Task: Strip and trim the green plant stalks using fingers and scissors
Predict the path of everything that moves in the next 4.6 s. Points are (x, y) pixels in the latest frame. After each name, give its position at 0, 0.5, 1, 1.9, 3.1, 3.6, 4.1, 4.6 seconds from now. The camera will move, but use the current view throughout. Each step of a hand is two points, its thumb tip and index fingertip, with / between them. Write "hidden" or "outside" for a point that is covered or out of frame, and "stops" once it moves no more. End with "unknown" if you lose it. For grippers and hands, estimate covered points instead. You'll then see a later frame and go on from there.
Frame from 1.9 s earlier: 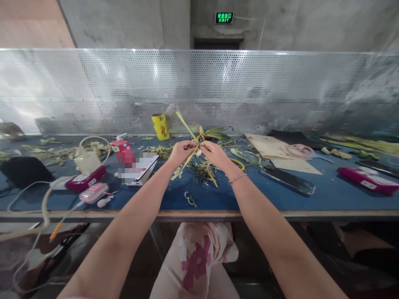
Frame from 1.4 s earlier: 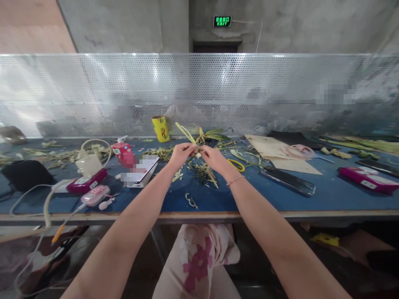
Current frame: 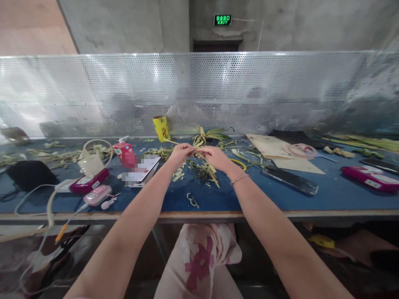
left hand: (197, 148)/(194, 151) (197, 151)/(196, 152) (203, 153)/(202, 152) (202, 153)/(199, 154) (204, 149)/(202, 156) (206, 154)/(203, 159) (206, 155)/(202, 160) (202, 154)/(202, 158)
right hand: (204, 154)/(194, 153) (201, 150)/(197, 151) (200, 149)/(203, 151) (204, 144)/(201, 143) (207, 143)/(203, 150) (203, 143)/(201, 137) (207, 141)/(206, 150) (203, 151)/(212, 156)

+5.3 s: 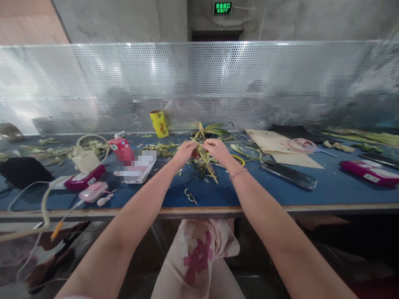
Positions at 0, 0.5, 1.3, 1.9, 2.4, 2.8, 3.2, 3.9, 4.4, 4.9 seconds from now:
right hand: (204, 146)/(208, 152) (206, 145)/(210, 150) (207, 146)/(214, 149) (205, 149)/(210, 152) (201, 149)/(206, 153) (205, 139)/(203, 145) (209, 134)/(206, 148) (203, 141)/(201, 145) (207, 136)/(205, 138) (206, 136)/(204, 138)

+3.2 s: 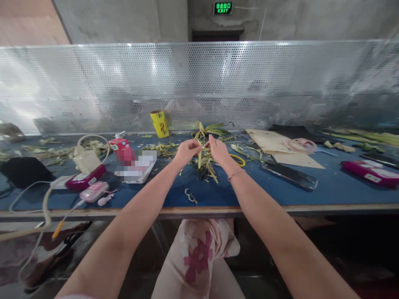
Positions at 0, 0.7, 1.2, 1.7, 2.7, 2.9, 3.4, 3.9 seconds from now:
left hand: (204, 148)/(200, 149) (203, 147)/(199, 141) (202, 145)/(196, 145) (203, 146)/(199, 145) (201, 155)/(208, 145) (200, 152)/(205, 146) (201, 149)/(203, 150) (200, 151)/(209, 151)
right hand: (209, 134)/(206, 148) (203, 141)/(202, 145) (208, 136)/(205, 138) (206, 136)/(204, 138) (216, 131)/(212, 134) (215, 131)/(212, 134) (214, 133)/(212, 137) (220, 130)/(217, 136)

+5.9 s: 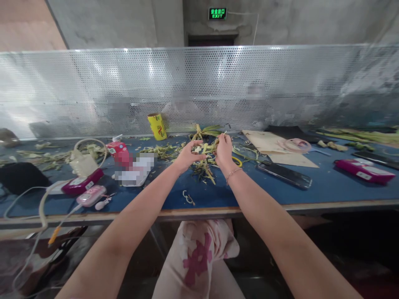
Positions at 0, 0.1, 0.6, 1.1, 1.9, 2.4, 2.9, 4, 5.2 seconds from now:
pale green plant strip: (208, 148) (206, 147) (202, 146) (202, 146) (205, 145) (204, 146) (199, 144) (199, 142) (202, 146)
left hand: (207, 157)/(204, 142) (207, 157)/(203, 139) (204, 157)/(199, 133) (204, 158)/(200, 134) (209, 162)/(206, 135) (205, 152)/(203, 141) (202, 150)/(195, 134) (199, 149)/(195, 132) (200, 159)/(201, 135)

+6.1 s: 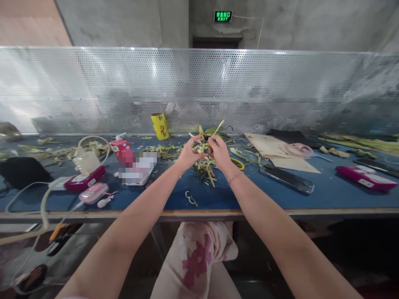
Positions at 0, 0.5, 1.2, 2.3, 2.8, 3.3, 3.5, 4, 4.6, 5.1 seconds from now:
pale green plant strip: (203, 146) (205, 144) (206, 144) (196, 148) (194, 149) (198, 149) (192, 147) (197, 149) (191, 148) (197, 148)
left hand: (207, 155)/(204, 136) (208, 152)/(201, 132) (208, 155)/(204, 133) (193, 143)/(193, 148) (187, 142)/(187, 146) (193, 140)/(190, 144) (182, 138)/(181, 144) (191, 139)/(188, 144) (181, 138)/(179, 143) (191, 139)/(189, 143)
right hand: (208, 137)/(211, 143) (213, 135)/(214, 141) (215, 134)/(215, 142) (201, 145)/(201, 148) (196, 146)/(197, 149) unknown

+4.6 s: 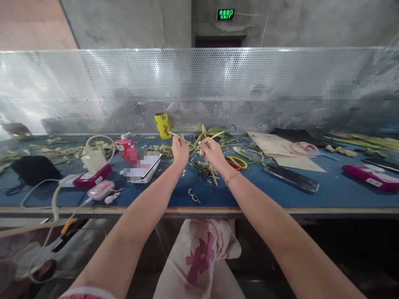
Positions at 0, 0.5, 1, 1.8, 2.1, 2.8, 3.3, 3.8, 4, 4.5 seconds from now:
pale green plant strip: (194, 146) (200, 147) (201, 146) (195, 147) (198, 147) (207, 147) (208, 149) (206, 147) stops
left hand: (184, 137)/(183, 142) (194, 138)/(192, 142) (196, 139)/(196, 141) (190, 137)/(190, 143) (194, 138)/(194, 144) (207, 143)/(210, 146) (208, 149)/(204, 154) (207, 147)/(202, 150) (202, 145)/(199, 146) (197, 144)/(197, 143)

